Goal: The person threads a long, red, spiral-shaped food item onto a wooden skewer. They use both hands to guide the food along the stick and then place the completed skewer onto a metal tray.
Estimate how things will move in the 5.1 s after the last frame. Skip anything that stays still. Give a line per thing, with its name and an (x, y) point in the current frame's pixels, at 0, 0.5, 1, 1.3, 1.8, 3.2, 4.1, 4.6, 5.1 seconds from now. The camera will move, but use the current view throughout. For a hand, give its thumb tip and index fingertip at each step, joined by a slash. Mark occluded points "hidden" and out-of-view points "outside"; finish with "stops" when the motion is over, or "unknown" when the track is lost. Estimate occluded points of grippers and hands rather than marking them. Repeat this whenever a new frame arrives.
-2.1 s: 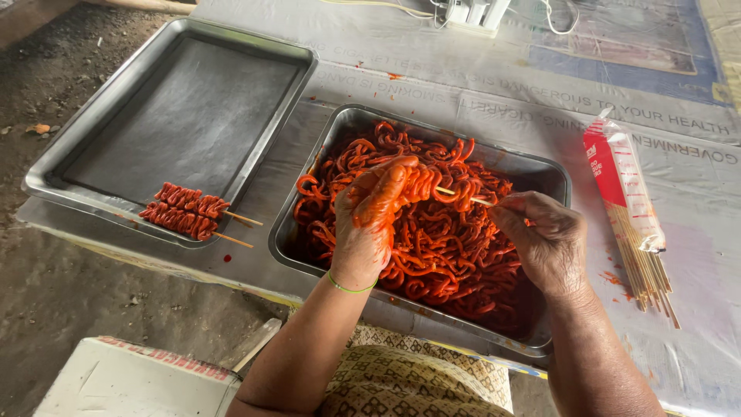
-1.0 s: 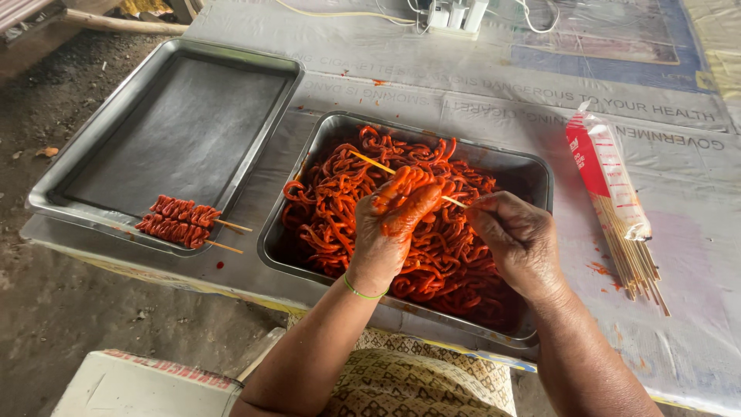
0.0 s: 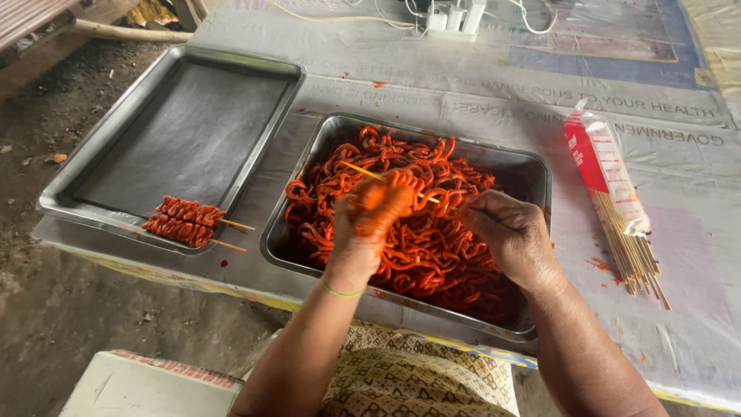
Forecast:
wooden skewer with red coiled food: (405, 186) (413, 194) (418, 196) (420, 197) (416, 199) (499, 133) (528, 122) (515, 126) (518, 125)
long red marinated intestine strand: hidden hidden hidden hidden hidden (364, 135) (359, 83) (359, 172) (368, 160)
left hand: (406, 194)/(407, 184) (411, 195)/(423, 190) (390, 184)/(404, 172) (404, 190)/(417, 178) (419, 196)/(423, 189) (369, 115)/(375, 112) (337, 70)/(341, 80) (355, 162)/(346, 174) (362, 149)/(365, 153)
right hand: (466, 213)/(461, 213) (465, 213)/(459, 217) (464, 210)/(460, 217) (464, 211)/(462, 217) (461, 214)/(458, 216) (525, 168)/(521, 174) (548, 160)/(544, 167) (537, 160)/(534, 166) (540, 162)/(536, 167)

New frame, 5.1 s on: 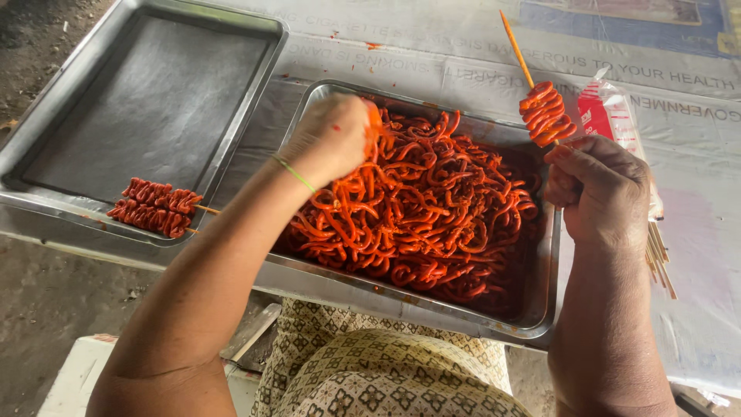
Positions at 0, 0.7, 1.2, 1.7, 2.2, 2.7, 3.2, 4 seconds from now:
wooden skewer with red coiled food: (544, 110) (483, 150) (445, 180) (445, 183) (445, 182) (455, 173) stops
long red marinated intestine strand: (368, 145) (367, 166) (374, 194) (357, 188) (359, 186) (380, 196) (364, 195) (368, 188)
left hand: (362, 132)/(365, 137) (369, 127)/(380, 122) (372, 169)/(377, 152) (344, 162)/(347, 150) (346, 160)/(347, 150) (377, 179)/(383, 167) (351, 168)/(356, 159) (354, 159)/(359, 150)
right hand: (566, 154)/(561, 159) (520, 180)/(512, 179) (488, 197)/(483, 192) (491, 199)/(488, 195) (492, 198)/(487, 198) (502, 184)/(498, 187) stops

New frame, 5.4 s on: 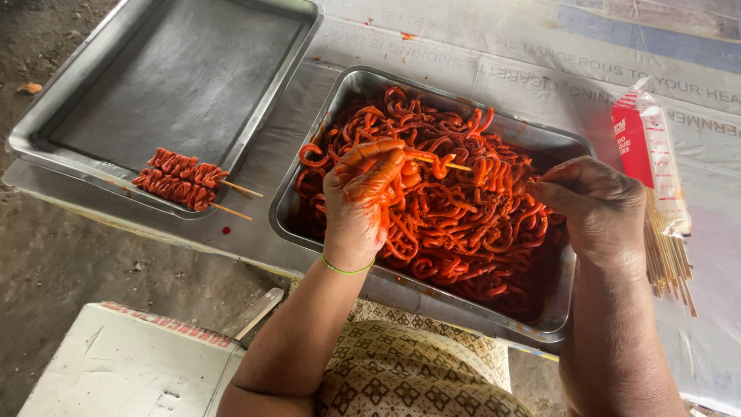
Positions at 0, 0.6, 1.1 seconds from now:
long red marinated intestine strand: (405, 176) (416, 172) (414, 188)
left hand: (394, 157)/(397, 146) (410, 156)/(413, 146) (409, 171)/(415, 159)

